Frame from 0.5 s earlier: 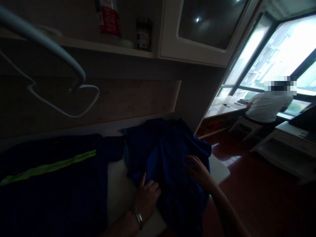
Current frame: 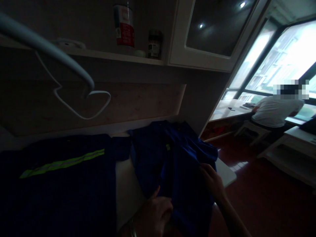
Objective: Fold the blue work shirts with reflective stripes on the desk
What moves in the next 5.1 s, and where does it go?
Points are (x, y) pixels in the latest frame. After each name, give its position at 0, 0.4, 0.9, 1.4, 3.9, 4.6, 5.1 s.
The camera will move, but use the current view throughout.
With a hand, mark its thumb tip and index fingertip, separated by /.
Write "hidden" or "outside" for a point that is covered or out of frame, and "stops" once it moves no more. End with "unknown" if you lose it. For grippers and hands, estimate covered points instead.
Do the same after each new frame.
royal blue work shirt with wide reflective stripe: (180, 172) (175, 172) (171, 168) (166, 182) (2, 195) (7, 217) outside
left hand: (168, 212)/(174, 215) (165, 183)/(164, 181) (138, 162)/(143, 162) (109, 179)/(113, 178) outside outside unknown
right hand: (201, 168)/(198, 167) (228, 232)/(223, 234) (199, 183)/(196, 173) (203, 206)/(203, 207) (89, 124)/(88, 121) outside outside

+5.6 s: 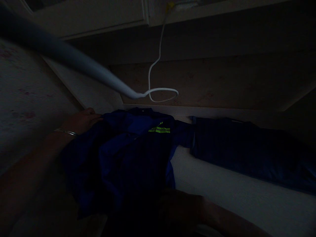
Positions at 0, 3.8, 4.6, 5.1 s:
royal blue work shirt with wide reflective stripe: (123, 158) (139, 149) stops
navy work shirt with chest logos and reflective stripe: (244, 148) (238, 150) (256, 149) (284, 191)
left hand: (102, 120)/(103, 119) (160, 132)/(158, 129) (188, 142)/(189, 135) (222, 162)/(216, 158)
right hand: (172, 234)/(167, 233) (233, 126)/(235, 120) (308, 154)/(303, 153) (287, 212)/(270, 198)

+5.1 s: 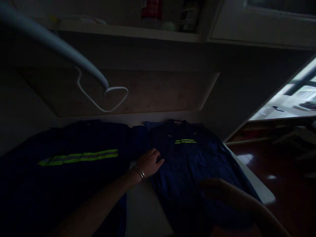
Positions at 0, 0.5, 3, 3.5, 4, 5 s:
navy work shirt with chest logos and reflective stripe: (197, 171) (196, 178) (187, 218) outside (66, 175) (79, 199)
left hand: (163, 161)/(160, 159) (166, 232)/(169, 227) unknown
right hand: (200, 187)/(194, 180) outside (215, 191)/(208, 181) (163, 171)/(149, 170) (102, 116)/(104, 114) (133, 187)/(134, 185)

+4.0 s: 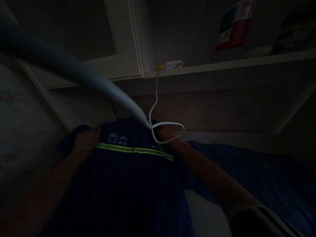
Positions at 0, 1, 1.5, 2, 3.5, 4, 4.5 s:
navy work shirt with chest logos and reflective stripe: (131, 184) (143, 217) (135, 229) (135, 203) (155, 165) (153, 167) (153, 167)
lighter blue work shirt with thin reflective stripe: (254, 174) (254, 174) (254, 174) (254, 174) (254, 174) (266, 184) (252, 184)
left hand: (97, 132)/(99, 129) outside unknown
right hand: (159, 133)/(159, 131) (199, 228)/(197, 225) outside outside (198, 157)/(199, 150) (242, 181)/(239, 171) (269, 153)/(262, 146)

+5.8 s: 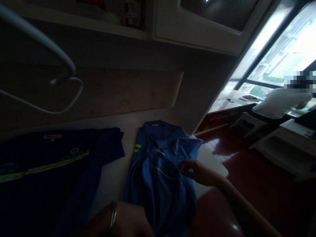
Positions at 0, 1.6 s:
right hand: (181, 173)/(178, 171) (183, 147)/(181, 146)

